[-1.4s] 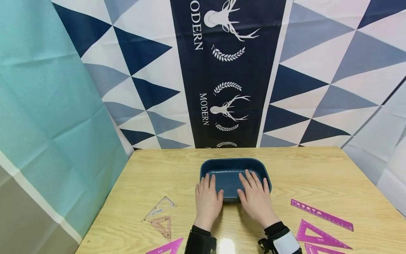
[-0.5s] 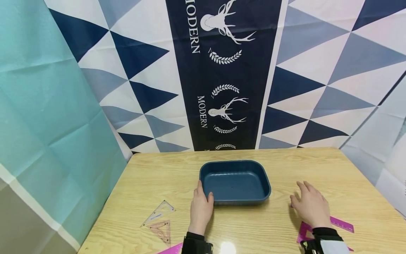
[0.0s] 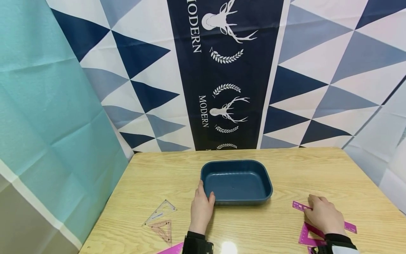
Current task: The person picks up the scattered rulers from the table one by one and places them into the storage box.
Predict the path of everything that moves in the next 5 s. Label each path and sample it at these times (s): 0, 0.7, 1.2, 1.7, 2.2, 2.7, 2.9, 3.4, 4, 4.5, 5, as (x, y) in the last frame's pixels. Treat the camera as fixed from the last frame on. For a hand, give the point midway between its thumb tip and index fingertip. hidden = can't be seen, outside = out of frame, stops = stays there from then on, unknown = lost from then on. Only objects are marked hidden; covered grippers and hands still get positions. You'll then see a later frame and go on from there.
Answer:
pink straight ruler: (324, 217) (324, 216) (323, 216) (324, 215) (321, 212) (322, 213) (321, 211) (318, 204) (318, 201) (317, 199) (313, 199)
right hand: (314, 205) (313, 209) (313, 210) (313, 209) (313, 208) (313, 208) (313, 208) (308, 203) (306, 194) (306, 189) (304, 188)

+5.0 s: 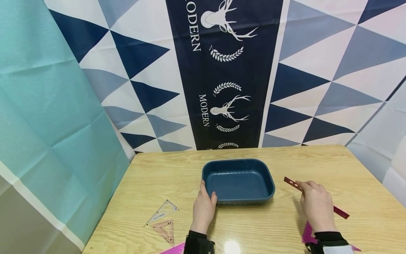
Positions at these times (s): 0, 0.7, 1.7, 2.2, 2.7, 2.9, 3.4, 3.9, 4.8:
pink straight ruler: (316, 198) (309, 195) (297, 195) (288, 195) (282, 194) (280, 193) (271, 193) (265, 194) (257, 197)
right hand: (307, 187) (301, 186) (288, 188) (281, 189) (275, 191) (273, 192) (265, 194) (261, 197) (251, 199)

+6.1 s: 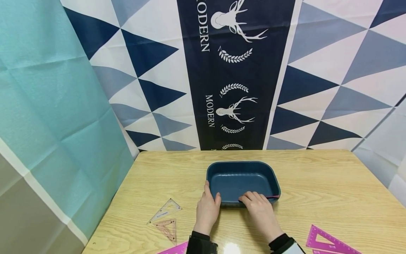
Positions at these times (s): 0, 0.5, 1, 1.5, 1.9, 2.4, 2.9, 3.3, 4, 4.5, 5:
pink straight ruler: (253, 200) (250, 199) (250, 200) (234, 193) stops
right hand: (248, 202) (245, 201) (248, 201) (266, 195) (274, 194) (286, 193) (294, 196) (302, 200) (312, 203) (317, 206) (315, 209)

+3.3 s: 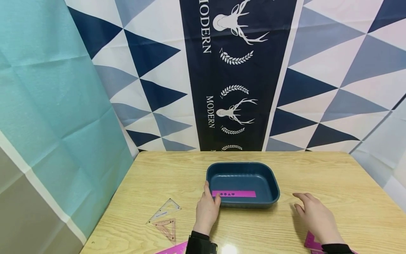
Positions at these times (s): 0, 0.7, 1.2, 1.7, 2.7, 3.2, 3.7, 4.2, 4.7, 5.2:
right hand: (301, 201) (310, 204) (316, 207) (314, 210) (313, 224) (312, 228) (313, 231) (312, 233) (312, 237) (309, 237)

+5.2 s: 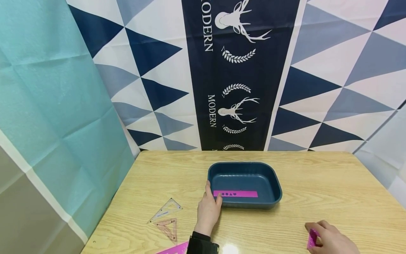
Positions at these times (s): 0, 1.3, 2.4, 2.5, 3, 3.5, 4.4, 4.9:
pink triangular set square: (327, 244) (325, 243) (323, 238) (323, 237) (322, 230) (322, 223) (319, 212) (313, 206)
right hand: (311, 238) (316, 238) (317, 233) (317, 233) (317, 230) (319, 220) (318, 207) (314, 200)

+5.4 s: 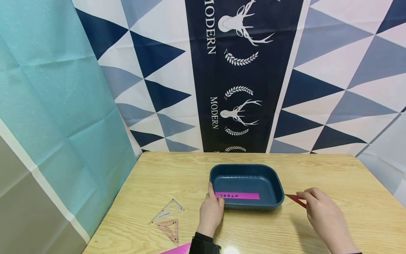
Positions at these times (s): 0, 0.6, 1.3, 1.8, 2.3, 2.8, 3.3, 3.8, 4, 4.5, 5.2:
pink triangular set square: (308, 205) (294, 198) (276, 198) (270, 199) (267, 198) (261, 198) (259, 199) (257, 201) stops
right hand: (309, 199) (291, 192) (273, 194) (266, 196) (263, 195) (256, 193) (254, 196) (253, 199) stops

